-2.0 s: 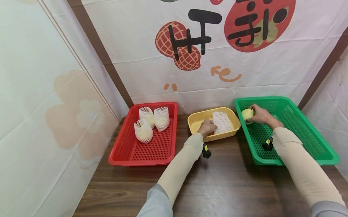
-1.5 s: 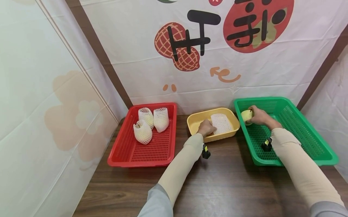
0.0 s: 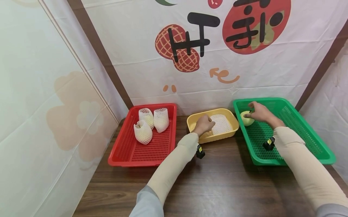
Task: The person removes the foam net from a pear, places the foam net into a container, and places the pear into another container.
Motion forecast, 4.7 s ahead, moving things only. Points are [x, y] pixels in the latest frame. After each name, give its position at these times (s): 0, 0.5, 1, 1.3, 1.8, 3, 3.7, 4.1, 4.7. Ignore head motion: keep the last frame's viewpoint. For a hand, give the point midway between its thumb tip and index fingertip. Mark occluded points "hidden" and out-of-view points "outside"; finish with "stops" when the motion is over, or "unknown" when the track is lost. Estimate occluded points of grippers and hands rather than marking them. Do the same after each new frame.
left hand: [204, 124] [204, 118] [202, 116] [199, 115] [194, 115] [181, 113] [169, 113] [161, 112] [150, 113]
right hand: [240, 110] [239, 107] [233, 107] [228, 108] [218, 112] [195, 119] [184, 121] [179, 122] [173, 123]

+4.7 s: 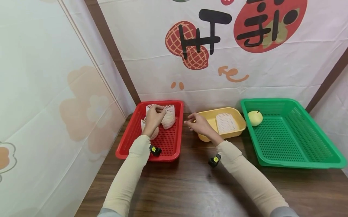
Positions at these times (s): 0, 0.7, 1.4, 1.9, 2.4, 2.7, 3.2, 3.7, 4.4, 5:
yellow-green pear: [151, 131] [151, 131] [151, 131] [152, 131] [152, 131] [152, 131] [152, 131] [154, 130] [157, 129] [160, 126]
white foam net: [151, 130] [151, 130] [151, 130] [152, 131] [152, 131] [152, 131] [153, 131] [155, 131] [158, 129] [161, 127]
left hand: [157, 110] [148, 114] [147, 120] [147, 122] [145, 122] [145, 123] [146, 122] [146, 120] [151, 119] [154, 116]
right hand: [180, 120] [176, 122] [173, 125] stops

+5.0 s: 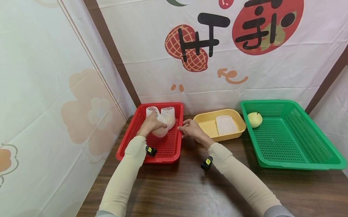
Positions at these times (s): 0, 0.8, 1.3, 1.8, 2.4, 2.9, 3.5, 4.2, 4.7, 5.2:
yellow-green pear: [160, 127] [165, 123] [168, 122] [172, 120] [177, 117] [182, 115] [187, 115] [193, 115] [199, 118] [205, 120]
white foam net: [160, 127] [166, 123] [169, 122] [172, 120] [178, 118] [183, 116] [187, 116] [193, 117] [199, 119] [206, 121]
left hand: [154, 118] [160, 116] [164, 115] [166, 114] [170, 114] [175, 115] [179, 115] [185, 116] [191, 119] [197, 122]
right hand: [173, 126] [171, 123] [167, 123] [169, 121] [176, 120] [182, 118] [186, 117] [192, 119] [198, 121] [205, 124]

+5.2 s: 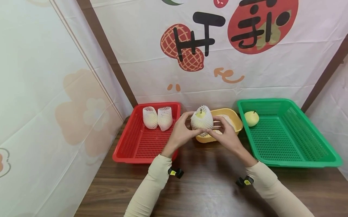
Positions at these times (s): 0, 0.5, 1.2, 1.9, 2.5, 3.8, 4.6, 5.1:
yellow-green pear: [202, 120] [205, 124] [209, 132] [210, 140] [210, 146] [209, 152] stops
white foam net: [202, 121] [205, 125] [209, 133] [210, 141] [210, 148] [209, 154] stops
left hand: [194, 122] [197, 124] [200, 132] [201, 140] [202, 146] [204, 151] stops
right hand: [201, 124] [205, 127] [208, 134] [209, 142] [209, 148] [208, 155] [207, 150] [199, 144]

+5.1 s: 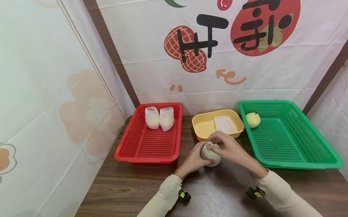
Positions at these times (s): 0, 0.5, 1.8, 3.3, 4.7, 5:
yellow-green pear: [210, 153] [210, 154] [212, 153] [212, 151] [212, 145] [212, 143]
left hand: [206, 152] [205, 152] [198, 154] [199, 154] [197, 152] [197, 152]
right hand: [201, 144] [201, 147] [203, 150] [203, 151] [203, 144] [203, 143]

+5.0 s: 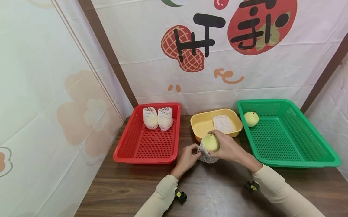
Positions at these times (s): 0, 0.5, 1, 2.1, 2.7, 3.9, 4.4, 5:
yellow-green pear: [210, 143] [212, 140] [213, 137] [222, 126] [228, 119] [239, 111] [243, 109] [248, 107]
white foam net: [208, 154] [208, 153] [208, 151] [210, 145] [210, 140] [215, 130] [216, 125] [218, 121]
left hand: [195, 152] [196, 152] [196, 152] [198, 147] [197, 143] [204, 134] [205, 130] [207, 125]
right hand: [201, 143] [202, 140] [204, 136] [213, 124] [220, 118] [230, 110] [233, 108] [239, 106]

